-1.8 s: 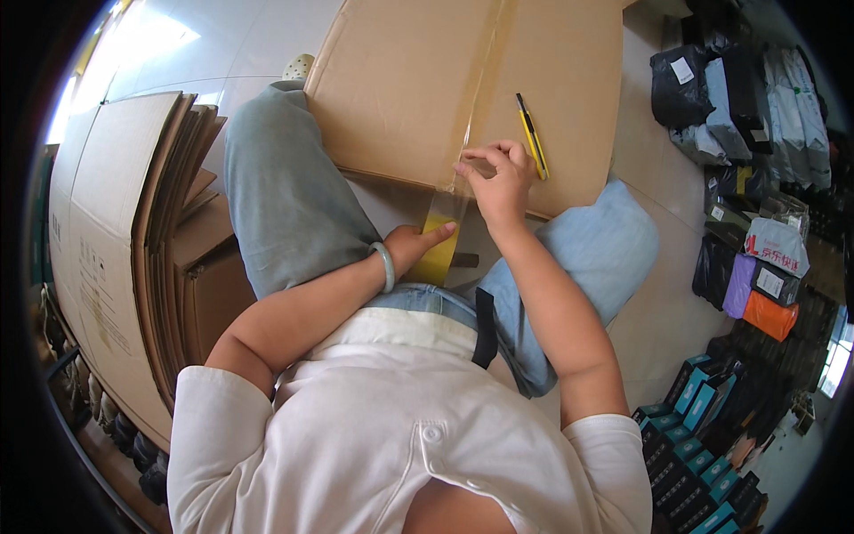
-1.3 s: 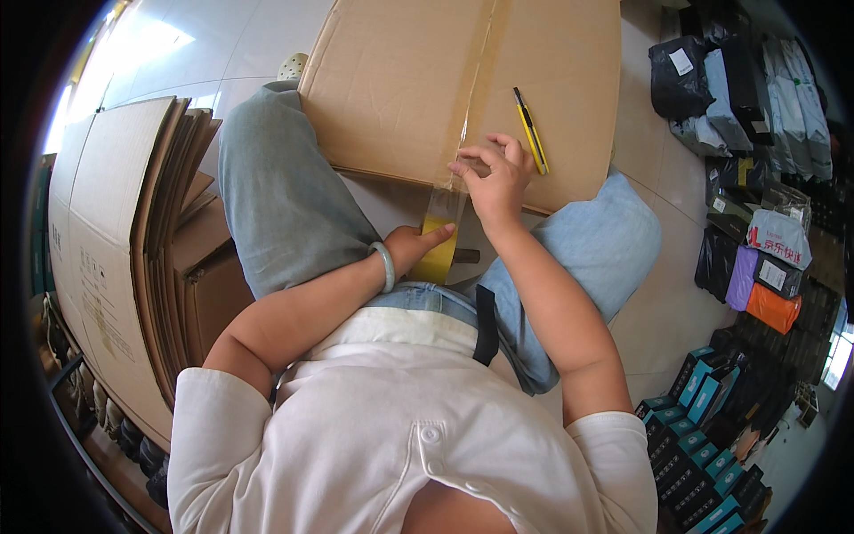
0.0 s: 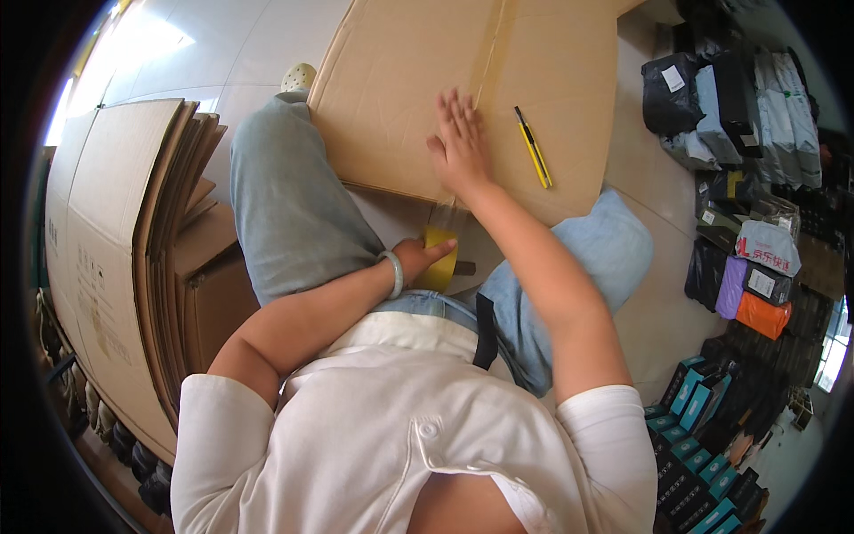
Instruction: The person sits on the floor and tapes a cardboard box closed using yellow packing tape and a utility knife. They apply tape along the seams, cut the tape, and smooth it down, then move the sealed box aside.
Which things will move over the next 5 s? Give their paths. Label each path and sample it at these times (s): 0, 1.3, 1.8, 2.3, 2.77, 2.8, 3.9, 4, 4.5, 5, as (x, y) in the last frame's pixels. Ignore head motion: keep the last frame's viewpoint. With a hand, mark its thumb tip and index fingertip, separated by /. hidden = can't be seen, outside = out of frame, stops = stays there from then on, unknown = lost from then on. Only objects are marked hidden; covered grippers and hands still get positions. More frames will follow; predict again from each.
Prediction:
yellow packing tape roll: (438, 262) (429, 254) (433, 253) (437, 254) (438, 254) (438, 253) (439, 254) (439, 254) (438, 253) (414, 252)
yellow utility knife: (534, 148) (534, 148) (534, 148) (534, 148) (534, 148) (534, 148) (483, 226) (482, 225) (501, 235) (429, 215)
left hand: (453, 243)/(435, 262) (444, 232)/(419, 243) (446, 224)/(409, 212) (451, 225)/(450, 223) (452, 220)/(454, 224) (452, 220)/(455, 224) (454, 218)/(460, 224) (454, 219)/(457, 227) (454, 219)/(458, 227) (433, 233)/(424, 232)
right hand: (429, 136)/(440, 95) (437, 207)/(439, 154) (434, 203)/(479, 143) (449, 200)/(481, 144) (460, 203)/(480, 147) (461, 201)/(481, 146) (501, 227)/(494, 215) (501, 228)/(495, 217) (515, 239)/(513, 229) (436, 216)/(437, 209)

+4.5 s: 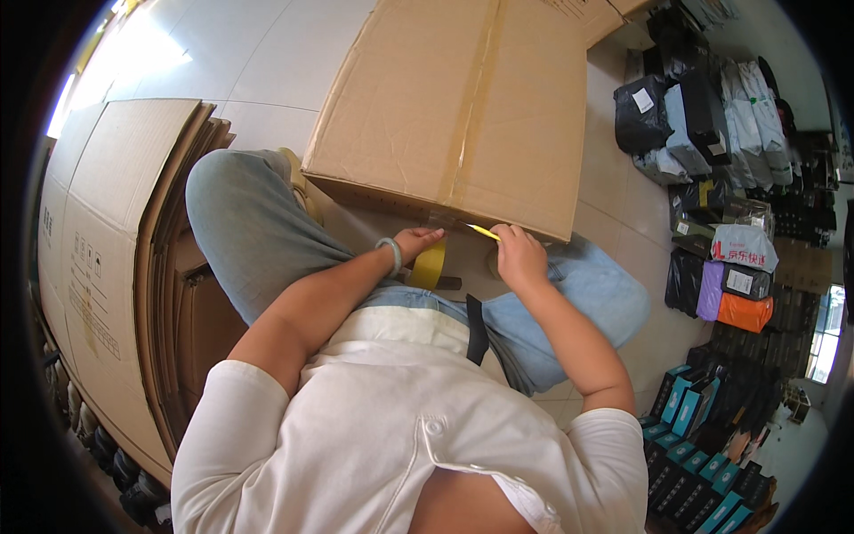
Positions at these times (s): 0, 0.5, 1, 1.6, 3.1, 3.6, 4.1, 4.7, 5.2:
yellow packing tape roll: (428, 263) (404, 265) (404, 261) (377, 259) (370, 238) (386, 245) (382, 225) (424, 241) (450, 271)
yellow utility knife: (488, 234) (422, 218) (437, 211) (537, 186) hidden (524, 168) stops
left hand: (443, 230)/(446, 239) (423, 246)/(413, 247) (422, 242)/(415, 241) (388, 247)/(394, 240) (374, 222)/(384, 218) (394, 235)/(404, 231) (383, 207)/(393, 201) (425, 226)/(435, 207) (431, 276)/(448, 213)
right hand: (500, 244)/(498, 235) (427, 227)/(427, 220) (443, 217)/(444, 211) (524, 190)/(537, 201) unknown

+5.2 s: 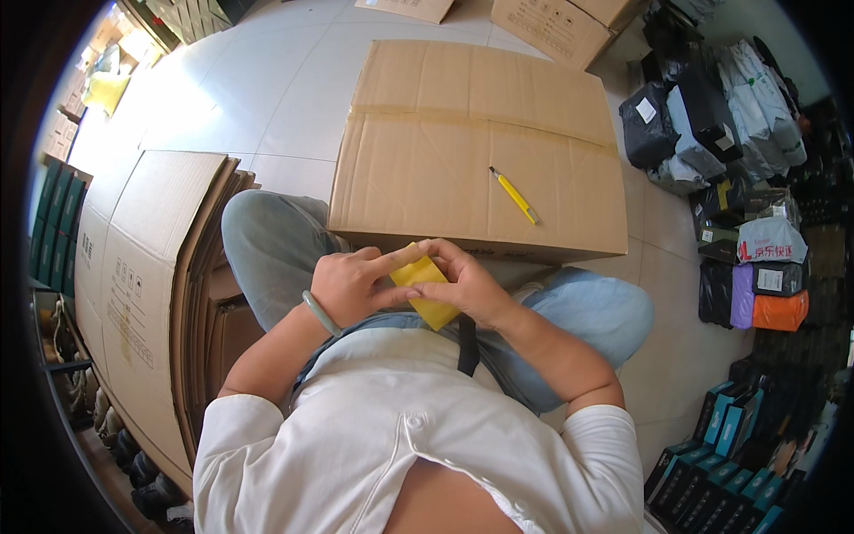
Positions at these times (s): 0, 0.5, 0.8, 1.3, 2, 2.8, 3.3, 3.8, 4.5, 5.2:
yellow packing tape roll: (428, 291) (441, 293) (441, 288) (443, 263) (492, 282) (550, 139) (528, 134) (492, 110) (470, 107) (461, 107)
left hand: (413, 297)/(421, 240) (419, 261)/(413, 241) (418, 256)/(411, 247) (407, 216)/(396, 218) (197, 54)/(199, 66) (262, 107)/(265, 118) (283, 107)/(283, 115) (263, 116)/(265, 124) (271, 126)/(272, 133) (270, 129)/(270, 135)
right hand: (417, 289)/(412, 256) (421, 288)/(420, 258) (424, 291)/(423, 235) (434, 258)/(447, 213) (486, 265)/(482, 228) (548, 128)/(569, 130) (529, 120)/(546, 128) (495, 94)/(515, 107) (465, 98)/(490, 100) (457, 100)/(482, 99)

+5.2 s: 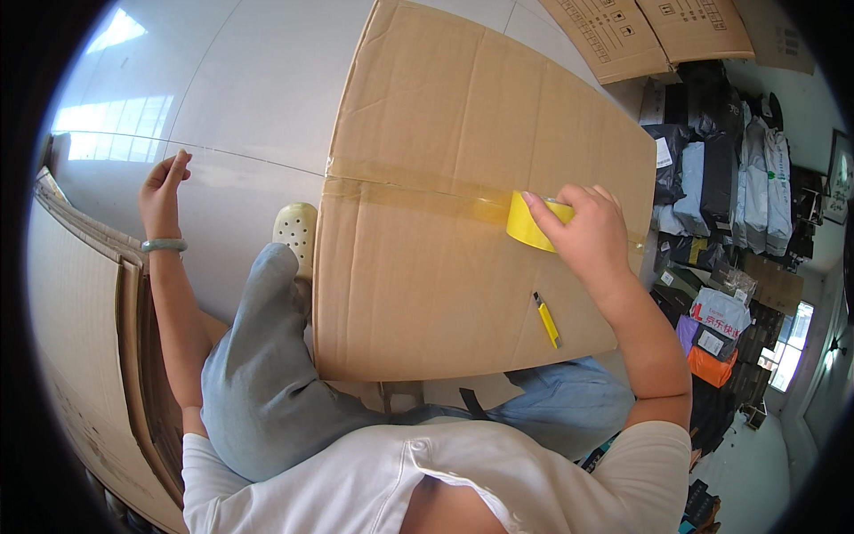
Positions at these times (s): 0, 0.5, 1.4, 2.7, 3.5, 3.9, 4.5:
yellow packing tape roll: (538, 223) (536, 225) (577, 233) (533, 216) (553, 211) (539, 223) (539, 223)
right hand: (533, 202)/(567, 214) (528, 206)/(562, 215) (581, 210)/(611, 223) (520, 197)/(554, 200) (469, 172)/(504, 176) (451, 225)/(502, 146) (284, 233)/(324, 163)

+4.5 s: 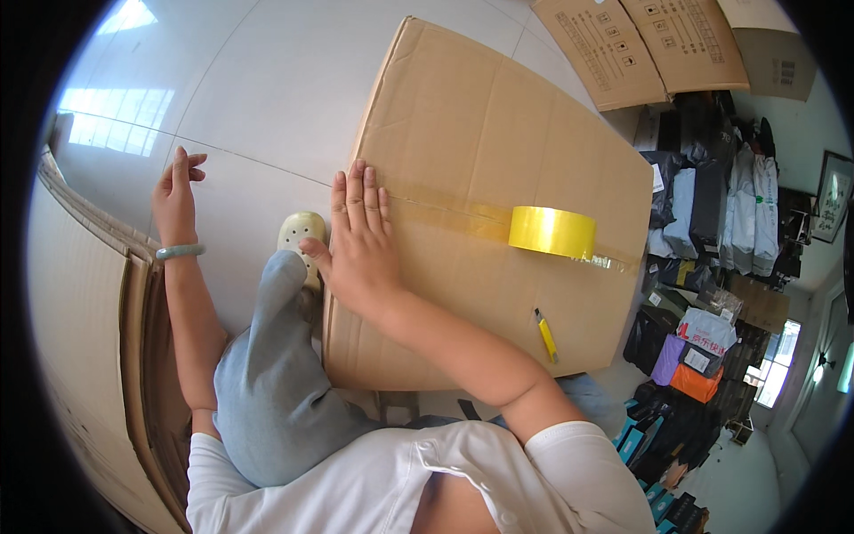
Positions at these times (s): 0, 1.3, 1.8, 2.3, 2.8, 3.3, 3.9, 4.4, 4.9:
large cardboard box: (480, 216) (480, 216) (480, 216) (505, 232) (549, 252) (544, 240) (514, 225) (450, 212) (473, 234)
left hand: (183, 149)/(201, 159) (314, 170)/(339, 190) (343, 169)/(326, 183) (335, 168)/(319, 155) (472, 273)/(473, 212) (506, 256)/(513, 220) (462, 159)/(473, 134) (410, 335)/(377, 299) (376, 336)/(376, 301)
right hand: (303, 241)/(347, 175) (339, 234)/(366, 184) (346, 237)/(364, 195) (371, 280)/(393, 235) (659, 306)/(662, 299) (625, 307)/(626, 316) (535, 360)/(531, 367) (526, 278)/(548, 258) (496, 339)/(533, 320)

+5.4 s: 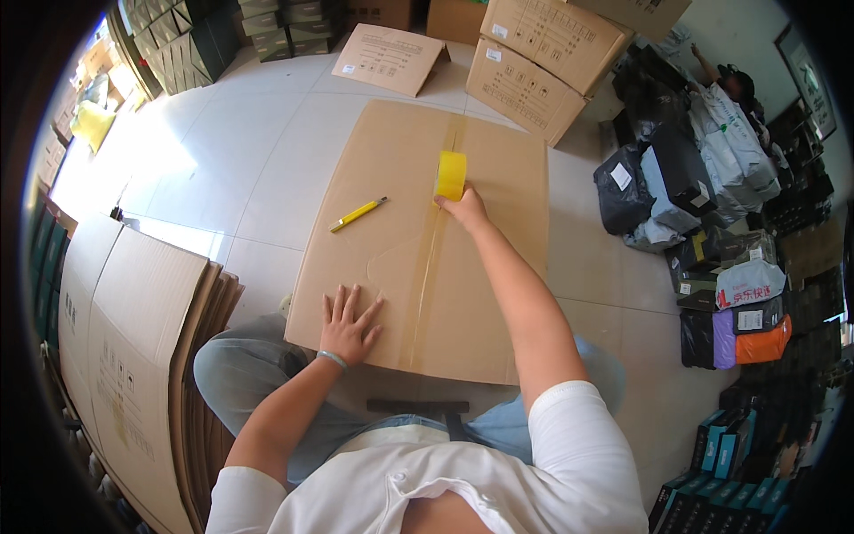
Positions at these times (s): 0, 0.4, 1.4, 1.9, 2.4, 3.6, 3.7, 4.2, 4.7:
yellow packing tape roll: (451, 176) (447, 195) (416, 395) (424, 390) (421, 387) (429, 397) (429, 397) (425, 395) (428, 384)
left hand: (380, 328)/(380, 300) (385, 332)/(385, 304) (383, 312)/(384, 286) (384, 304)/(384, 278) (384, 303)/(384, 277) (406, 400)/(400, 396) (408, 400)/(401, 396) (405, 384)/(400, 374) (413, 382)/(411, 377)
right hand: (434, 194)/(447, 187) (427, 211)/(440, 215) (409, 387)/(405, 394) (418, 392)/(413, 394) (417, 389)/(412, 389) (403, 157)/(410, 132) (403, 171)/(408, 143) (391, 352)/(386, 309) (407, 283)/(428, 250)

